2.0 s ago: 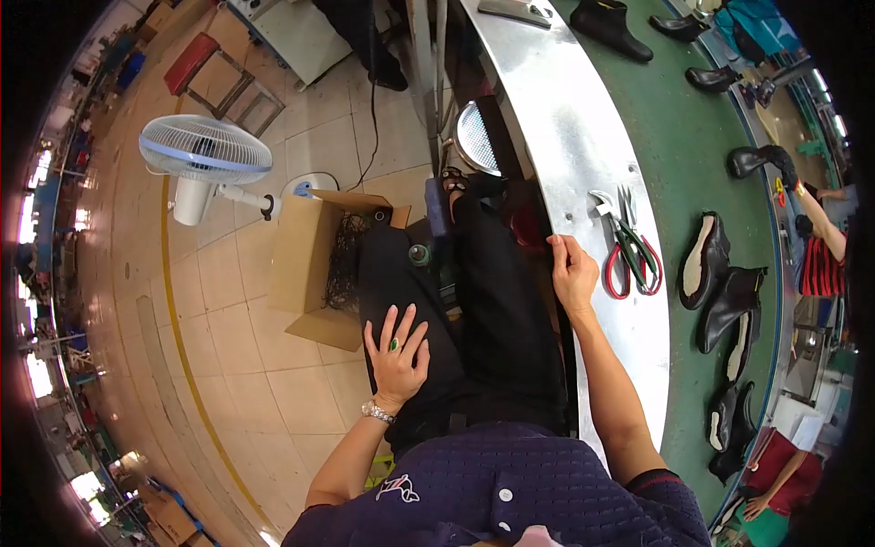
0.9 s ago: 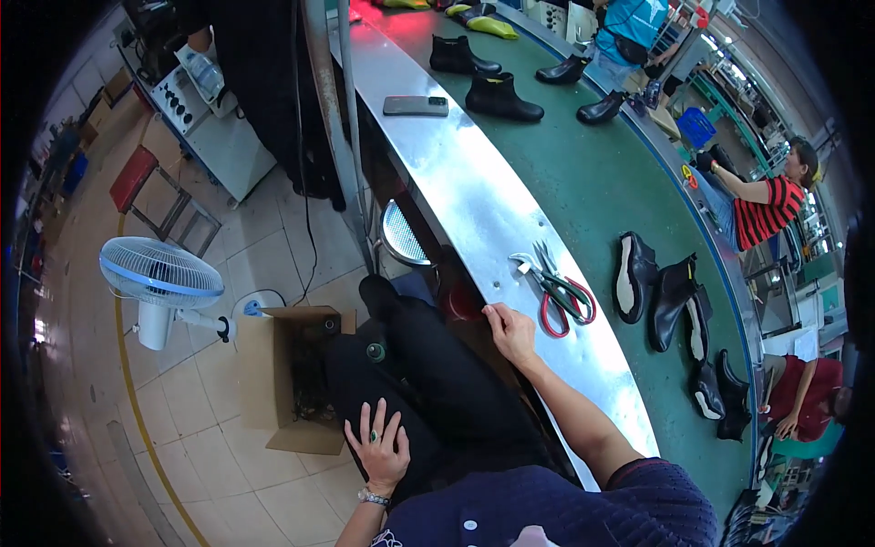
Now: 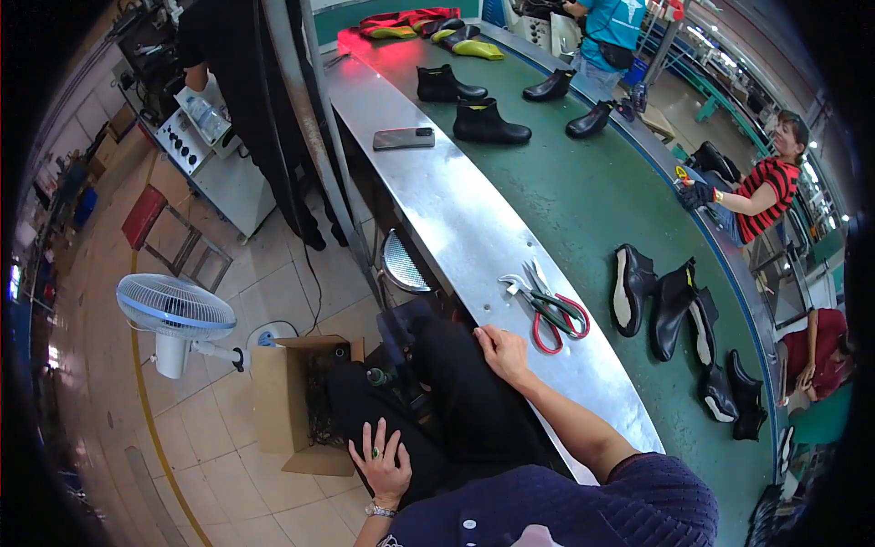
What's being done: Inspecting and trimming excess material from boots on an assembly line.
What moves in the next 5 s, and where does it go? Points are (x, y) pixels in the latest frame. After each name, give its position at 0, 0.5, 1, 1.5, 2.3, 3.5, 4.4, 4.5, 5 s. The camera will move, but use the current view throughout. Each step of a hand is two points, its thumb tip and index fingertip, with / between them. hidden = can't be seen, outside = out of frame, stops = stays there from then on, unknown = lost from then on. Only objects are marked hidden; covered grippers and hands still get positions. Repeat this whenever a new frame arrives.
black ankle boot with white underside: (488, 124) (488, 124) (494, 134) (507, 153) (409, 372) (378, 431) (383, 417) stops
green-handled lasting pliers: (537, 301) (537, 301) (537, 301) (537, 301) (537, 301) (547, 300) (406, 377) (406, 376) (411, 369)
short black string: hidden hidden hidden hidden hidden (364, 401) (384, 386) stops
left hand: (401, 449)/(398, 435) (402, 449)/(399, 439) (389, 443)/(390, 429) (399, 433)/(394, 427) (443, 421)/(378, 324) (371, 408)/(376, 398) (356, 358)/(358, 342) stops
right hand: (477, 333)/(480, 334) (483, 172)/(481, 174) (462, 125)/(474, 121) (520, 133)/(528, 135) (380, 280)/(421, 293) (541, 305)/(547, 290) (405, 384)/(393, 347) (407, 385)/(393, 348) (419, 382)/(394, 346)

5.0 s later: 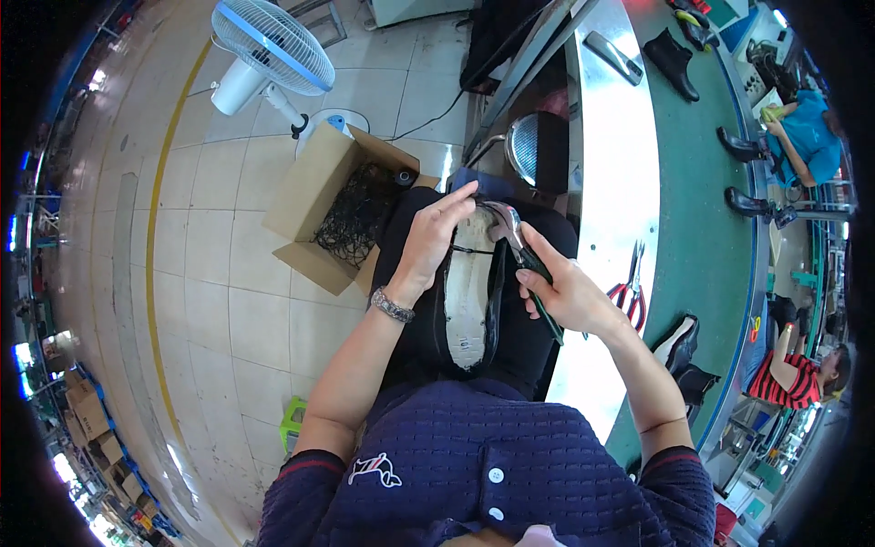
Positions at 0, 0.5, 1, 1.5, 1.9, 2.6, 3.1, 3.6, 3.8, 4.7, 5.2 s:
green-handled lasting pliers: (524, 260) (503, 222) (511, 200) (604, 210) (608, 228) stops
red-handled scissors: (630, 291) (630, 291) (630, 291) (630, 291) (632, 288) (613, 313) (602, 343) (513, 335) (513, 339) (545, 333) (592, 317)
short black string: (472, 250) (479, 247) (479, 244) (468, 248) (468, 242) (474, 239) (473, 247) (470, 248) (473, 246) (426, 187) hidden
left hand: (473, 207)/(480, 188) (472, 201)/(478, 184) (468, 205)/(474, 186) (448, 247)/(437, 206) (448, 240)/(448, 228) (456, 239)/(451, 234) (449, 249)/(454, 249) (448, 255)/(454, 252) (451, 254)/(457, 250) (391, 189)/(401, 182) (356, 203)/(335, 176)
right hand: (522, 277)/(519, 225) (515, 245)/(512, 190) (513, 238)/(519, 173) (582, 228)/(611, 201) (612, 285)/(631, 276) (609, 334)/(614, 328) (594, 361)/(581, 344) (515, 335)/(497, 367) (502, 338)/(499, 370) (564, 322)/(494, 369) (598, 304)/(510, 323)

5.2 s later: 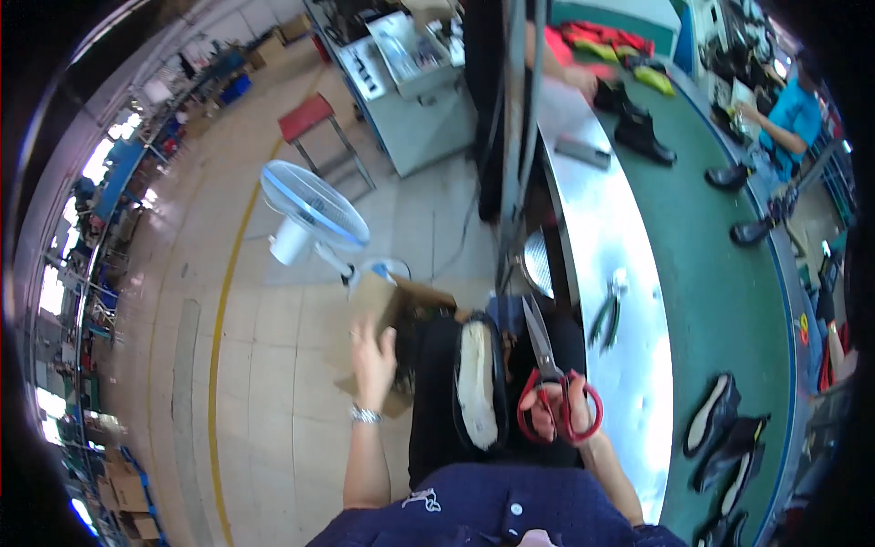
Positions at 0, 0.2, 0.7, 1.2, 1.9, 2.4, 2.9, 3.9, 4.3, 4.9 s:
black ankle boot with white underside: (479, 383) (481, 384) (506, 372) (532, 312) (532, 309) stops
green-handled lasting pliers: (608, 309) (608, 309) (608, 309) (611, 304) (621, 311) (577, 352) stops
red-handled scissors: (551, 377) (545, 370) (651, 402) stops
left hand: (391, 333)/(373, 314) (486, 358)/(485, 334) (543, 386)/(553, 362) (551, 300)/(552, 281) (552, 292)/(548, 278) (548, 289)/(547, 276) (547, 291)/(548, 275) (547, 289)/(546, 273) (548, 289)/(546, 279) (542, 265)/(530, 276)
right hand: (589, 374)/(521, 409) (583, 363)/(517, 396) (634, 418)/(655, 407) (608, 305)/(632, 290) (617, 297)/(632, 288) (573, 344)/(582, 329) stops

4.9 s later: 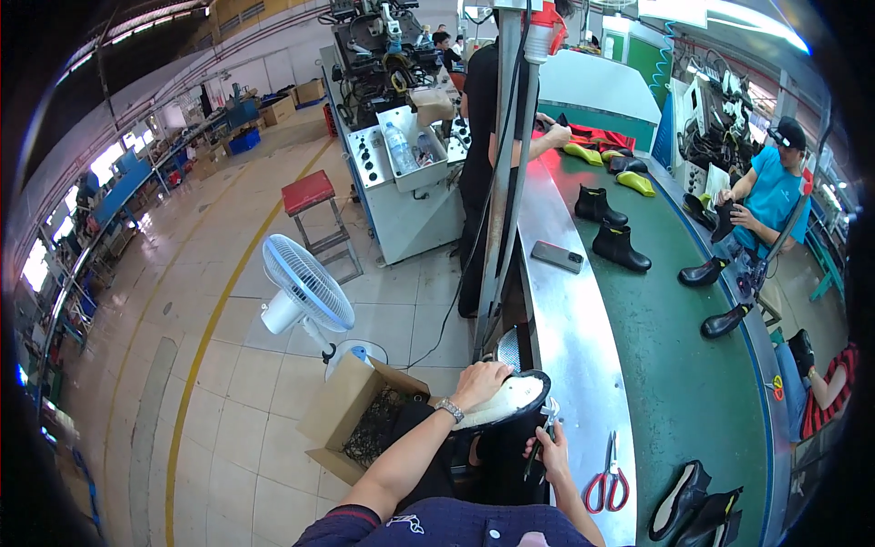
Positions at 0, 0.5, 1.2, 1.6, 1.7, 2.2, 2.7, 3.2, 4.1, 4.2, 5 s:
black ankle boot with white underside: (498, 402) (496, 402) (496, 420) (492, 419) (497, 419) (493, 418) (497, 416) (493, 415) (498, 414) (499, 417) (490, 414)
green-handled lasting pliers: (541, 438) (553, 418) (538, 431) (545, 402) (550, 396) (545, 399) (546, 403) (546, 398) (529, 438) (528, 440) (526, 400)
left hand: (511, 368)/(500, 376) (512, 381)/(496, 376) (506, 442)/(507, 399) (505, 440)/(508, 406) (507, 439)/(510, 406) (505, 436)/(506, 406) (507, 431)/(505, 402) (508, 431)/(506, 402) (493, 416)/(489, 388) (488, 435)/(488, 396) (489, 433)/(489, 406)
right hand: (538, 430)/(543, 421) (548, 432)/(550, 401) (536, 444)/(538, 411) (548, 424)/(541, 387) (537, 420)/(535, 384) (542, 412)/(542, 382) (543, 409)/(545, 379) (537, 410)/(543, 376) (519, 441)/(516, 422) (520, 446)/(518, 423) (530, 426)/(527, 385)

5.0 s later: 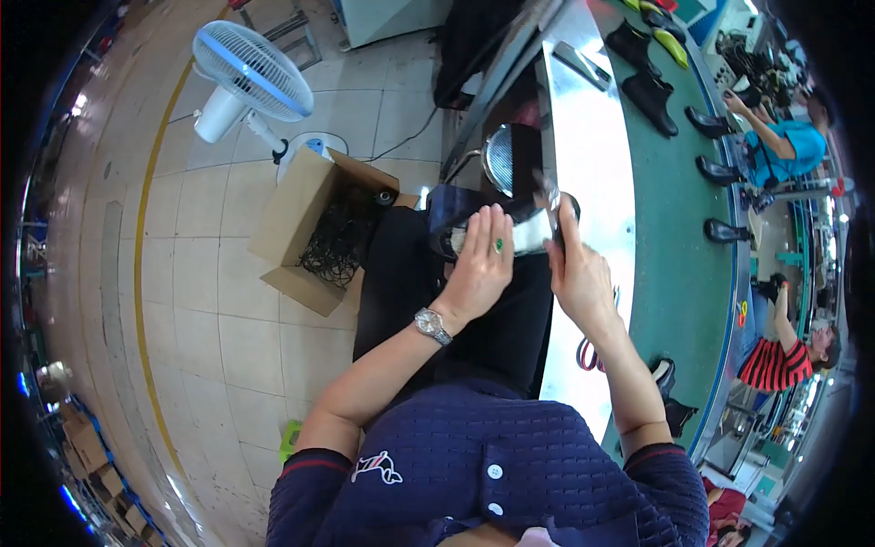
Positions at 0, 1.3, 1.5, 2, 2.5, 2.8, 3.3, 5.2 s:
black ankle boot with white underside: (503, 228) (509, 230) (511, 226) (508, 233) (494, 280) (426, 280) (453, 294) (449, 295)
green-handled lasting pliers: (554, 219) (537, 212) (510, 222) (513, 223) (542, 267) (491, 308) (454, 318) (449, 279)
left hand: (498, 252)/(504, 216) (476, 251)/(481, 214) (468, 254)/(475, 215) (476, 266)/(466, 204) (467, 304)/(437, 234) (394, 282)/(388, 273) (428, 316)/(418, 295) (445, 309)/(434, 248)
right hand: (552, 253)/(558, 201) (532, 251)/(547, 193) (517, 252)/(522, 194) (512, 256)/(521, 199) (538, 285)/(539, 247) (493, 336)/(490, 290) (487, 341)/(451, 299) (473, 305)/(442, 255)

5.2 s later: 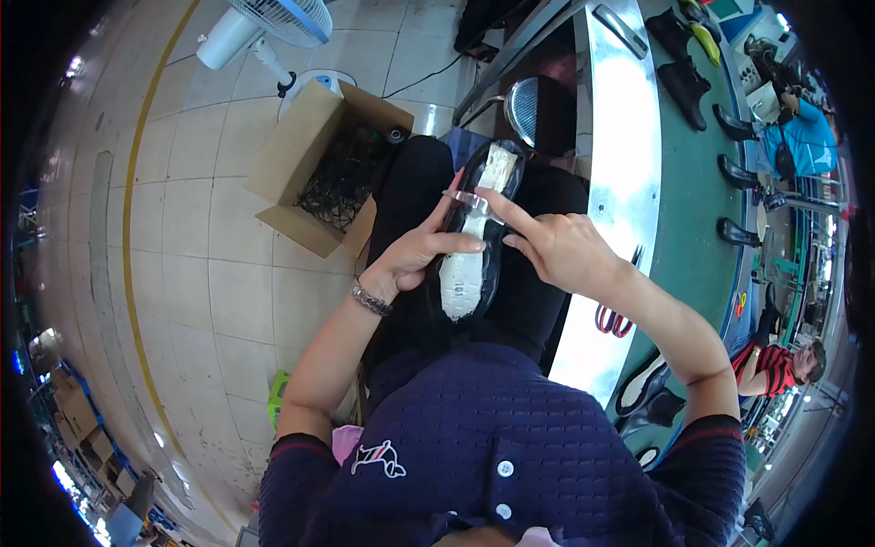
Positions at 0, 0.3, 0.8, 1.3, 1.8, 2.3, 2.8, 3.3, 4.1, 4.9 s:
green-handled lasting pliers: (489, 212) (494, 222) (492, 289) (470, 242) (450, 273) (458, 252) (440, 305) (446, 245) (508, 254) (574, 245)
left hand: (480, 246)/(463, 182) (454, 226)/(457, 189) (445, 234)/(459, 205) (469, 269)/(451, 208) (462, 278)/(464, 239) (444, 260)/(440, 225) (460, 323)/(462, 284) (470, 323)/(469, 290) (474, 326)/(477, 288) (491, 234)/(480, 207)
right hand: (512, 244)/(485, 184) (518, 255)/(496, 197) (542, 297)/(474, 278) (504, 273)/(465, 220) (499, 281)/(446, 237) (496, 279)/(454, 230) (491, 311)/(423, 291) (497, 274)/(455, 218) (525, 284)/(520, 223) (562, 276)/(583, 228)

